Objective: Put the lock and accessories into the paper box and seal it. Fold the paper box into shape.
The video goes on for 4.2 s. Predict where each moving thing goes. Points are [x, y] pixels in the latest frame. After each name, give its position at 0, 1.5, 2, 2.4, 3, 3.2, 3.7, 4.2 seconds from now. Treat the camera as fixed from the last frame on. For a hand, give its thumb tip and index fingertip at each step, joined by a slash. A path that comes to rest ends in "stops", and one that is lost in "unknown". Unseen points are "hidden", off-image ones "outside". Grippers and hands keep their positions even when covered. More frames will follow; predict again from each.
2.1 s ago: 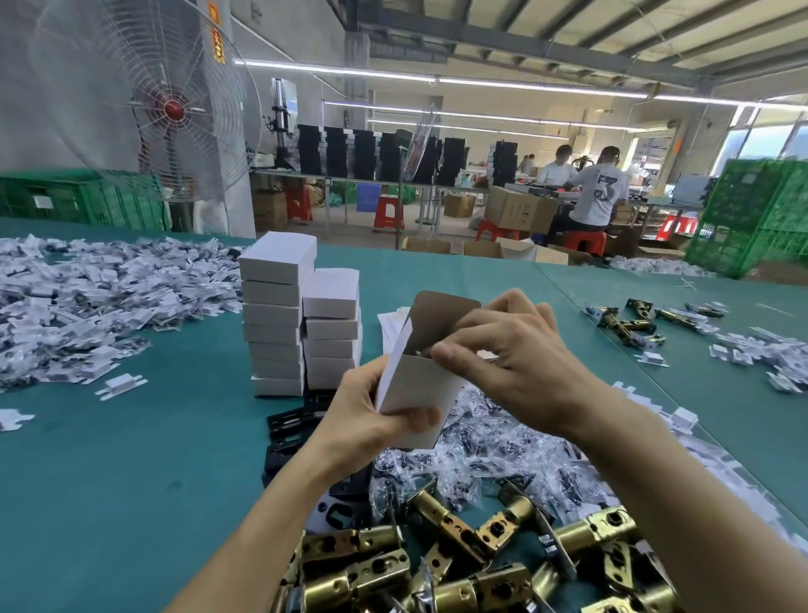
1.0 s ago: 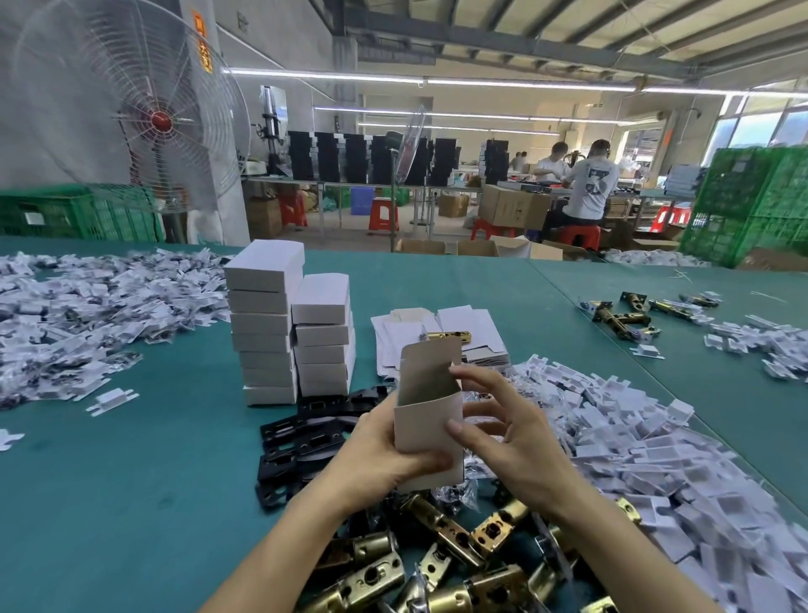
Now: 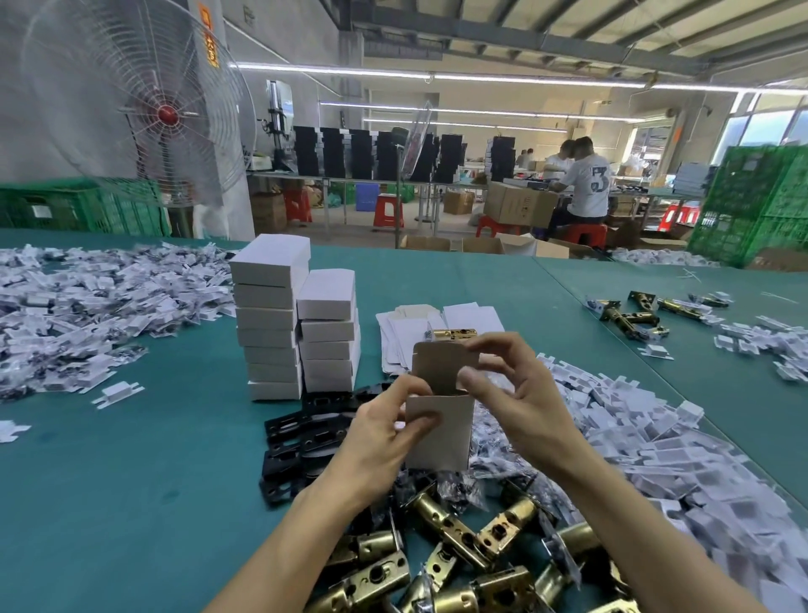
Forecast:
white paper box: [441, 415] [434, 424] [436, 426] [451, 385] [424, 353] [376, 296] [324, 278] [321, 275]
left hand: [436, 412]/[437, 400] [406, 381]/[421, 376] [434, 403]/[434, 385] [419, 385]/[398, 364] [394, 354]/[385, 361] [358, 301]/[347, 316] [337, 275]/[306, 301] [360, 298]/[357, 308]
right hand: [459, 372]/[463, 351] [446, 391]/[443, 380] [449, 422]/[435, 393] [483, 384]/[494, 354] [455, 336]/[454, 311] [442, 326]/[455, 293] [460, 387]/[452, 377] [470, 363]/[460, 361]

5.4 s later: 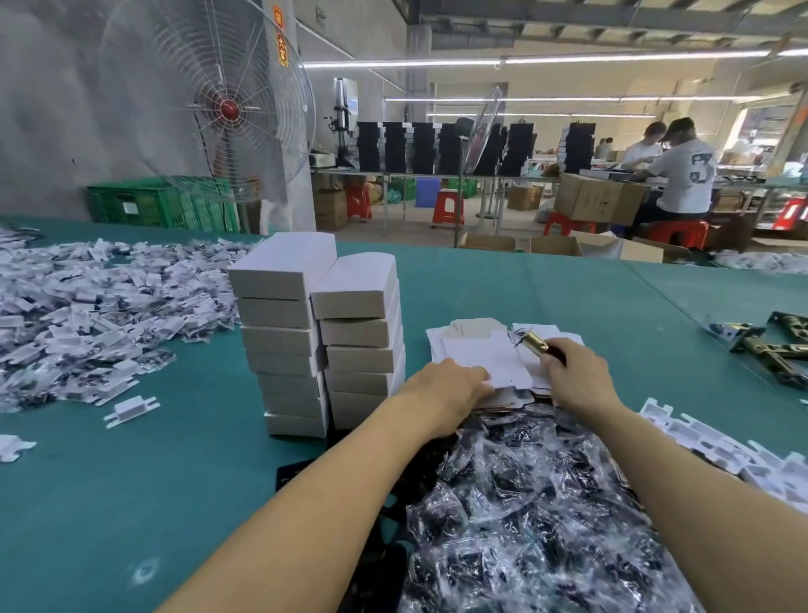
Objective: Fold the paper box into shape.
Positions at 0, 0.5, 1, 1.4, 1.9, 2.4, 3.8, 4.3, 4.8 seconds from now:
white paper box: [486, 360] [491, 341] [516, 301] [543, 389] [542, 405] [380, 420] [426, 490] [404, 523] [406, 530]
brass door latch: [540, 345] [526, 364] [537, 383] stops
left hand: [481, 383]/[475, 381] [442, 366]/[447, 368] [435, 350]/[438, 363] [454, 381]/[457, 395] [499, 402]/[497, 424] [457, 359]/[411, 348] [514, 489]/[473, 375] [502, 485]/[475, 348] [520, 485]/[483, 357]
right hand: [551, 354]/[539, 346] [535, 369]/[526, 359] [539, 337]/[544, 316] [540, 381]/[631, 328] [548, 381]/[570, 317] [436, 497]/[418, 427] [476, 494]/[474, 405] [590, 472]/[589, 392] [563, 495]/[541, 424]

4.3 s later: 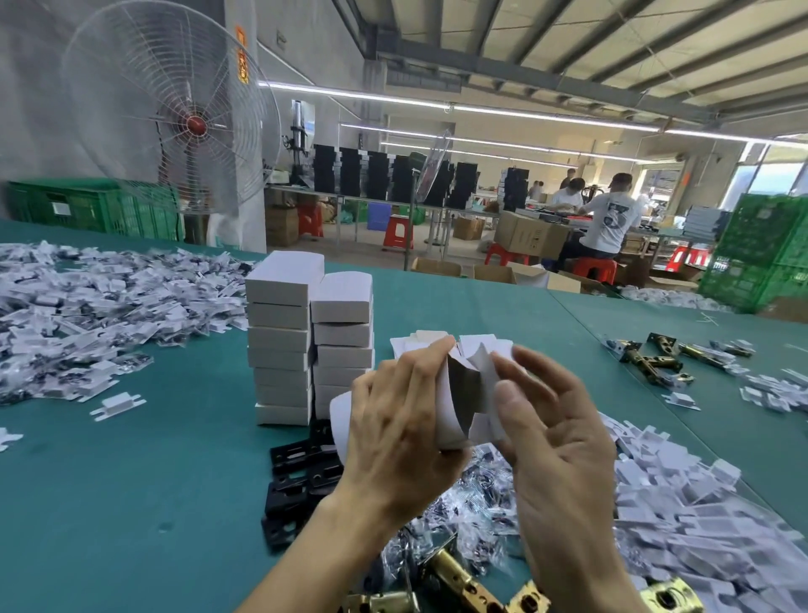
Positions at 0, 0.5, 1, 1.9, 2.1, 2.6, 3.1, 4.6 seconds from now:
white paper box: [423, 407] [422, 413] [419, 421] [415, 422] [416, 425] [422, 429] [415, 432] [431, 432]
left hand: [459, 430]/[444, 338] [471, 429]/[449, 344] [470, 436]/[454, 362] [478, 448]/[457, 354] [479, 451]/[463, 358] [482, 456]/[456, 358] [471, 469]/[456, 348] [478, 474]/[444, 390]
right hand: [510, 389]/[510, 350] [497, 403]/[486, 373] [477, 412]/[476, 398] [503, 385]/[486, 380] [495, 394]/[493, 388] [487, 404]/[470, 375] [491, 414]/[486, 394] [497, 410]/[496, 396]

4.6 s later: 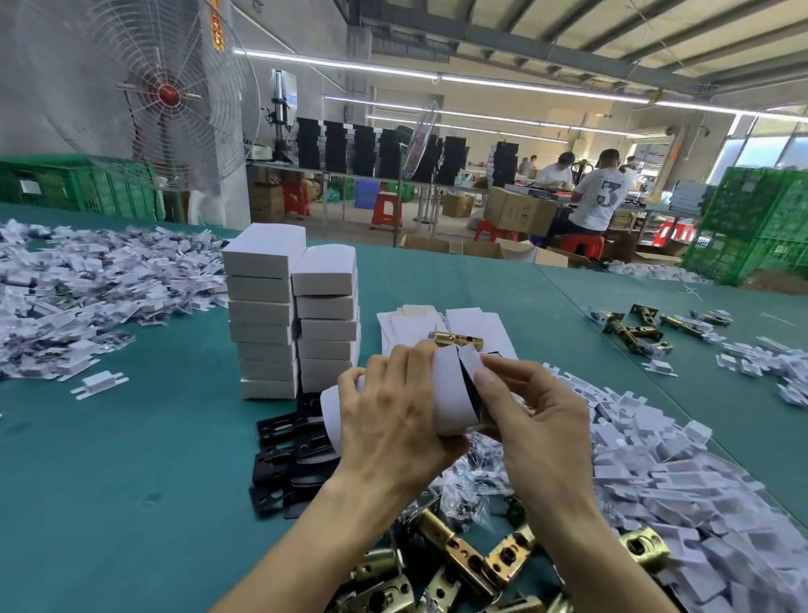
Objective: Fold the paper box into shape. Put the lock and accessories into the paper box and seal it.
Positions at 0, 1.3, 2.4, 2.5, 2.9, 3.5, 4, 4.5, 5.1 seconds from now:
white paper box: [414, 398] [400, 387] [403, 344] [391, 342] [401, 359] [446, 372] [451, 368] [445, 358] [461, 392]
brass door latch: [454, 547] [454, 547] [454, 547] [452, 550] [446, 503] [546, 330] [521, 309] hidden hidden
left hand: [461, 438]/[427, 359] [455, 392]/[421, 336] [458, 361]/[426, 337] [435, 334]/[428, 344] [451, 384]/[419, 339] [473, 451]/[442, 361] [478, 444]/[439, 335] [481, 417]/[435, 350] [481, 401]/[500, 377]
right hand: [478, 374]/[476, 361] [443, 389]/[453, 366] [439, 478]/[446, 479] [428, 524]/[446, 515] [426, 497]/[440, 510] [533, 323]/[557, 293] [503, 299]/[538, 275] [456, 343]/[461, 338] [508, 344]/[456, 354]

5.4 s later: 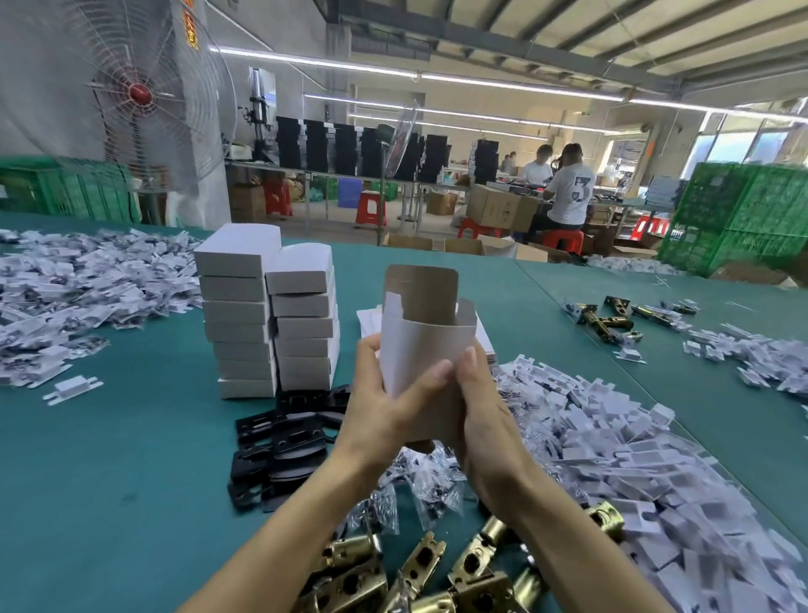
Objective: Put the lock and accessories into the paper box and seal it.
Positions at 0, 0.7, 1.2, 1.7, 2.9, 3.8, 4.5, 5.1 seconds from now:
white paper box: [425, 364] [421, 372] [431, 378] [445, 381] [424, 352] [391, 312] [336, 294] [334, 299]
small white plastic insert: hidden hidden [575, 422] [499, 326] hidden hidden hidden hidden
left hand: [452, 365]/[413, 341] [440, 381]/[441, 369] [453, 399]/[444, 383] [458, 411]/[453, 398] [439, 377]/[423, 386] [407, 344]/[388, 339] [353, 313]/[337, 304] [352, 316]/[337, 305]
right hand: [455, 349]/[435, 330] [584, 418]/[565, 401] [574, 399]/[570, 405] [522, 307]/[512, 300] [464, 303]/[463, 308] [470, 346]/[474, 330] [301, 441]/[298, 428] [380, 388]/[366, 358]

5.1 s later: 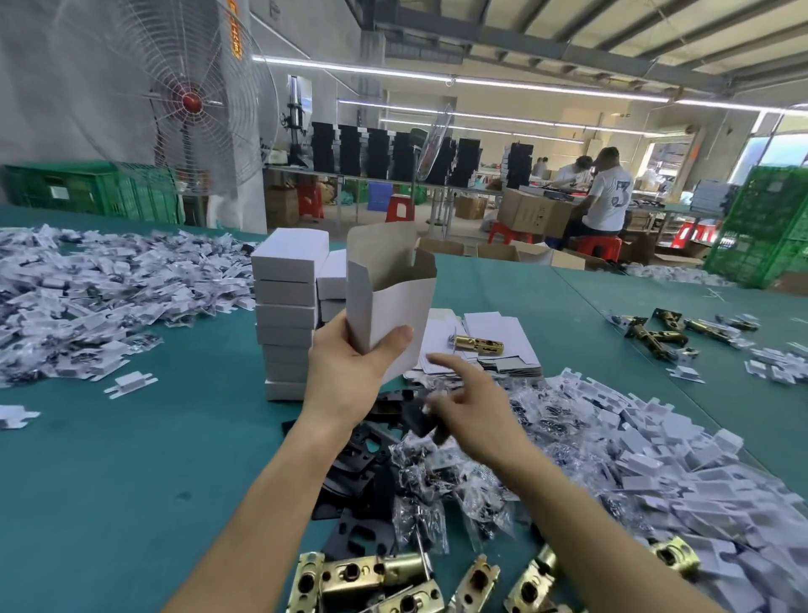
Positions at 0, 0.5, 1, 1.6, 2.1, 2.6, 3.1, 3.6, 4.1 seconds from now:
white paper box: [389, 307] [431, 331] [456, 356] [445, 362] [432, 358] [459, 378] [469, 381] [469, 386] [480, 419]
black strike plate: [423, 416] [494, 458] [473, 321] hidden hidden hidden hidden hidden hidden
small clear bag of screws: hidden hidden hidden hidden [467, 486] [490, 339] hidden hidden hidden
left hand: [406, 325]/[392, 313] [445, 361]/[427, 327] [465, 391]/[460, 356] [463, 384]/[447, 360] [448, 376]/[429, 354] [468, 404]/[462, 379] [475, 408]/[475, 382] [483, 407]/[483, 375] [489, 436]/[492, 408]
right hand: [429, 399]/[415, 367] [482, 434]/[478, 437] [488, 307]/[479, 305] [501, 315]/[489, 315] [452, 468]/[445, 460] [497, 329]/[484, 311] [492, 349]/[483, 341] [491, 395]/[482, 346] [501, 421]/[485, 394]

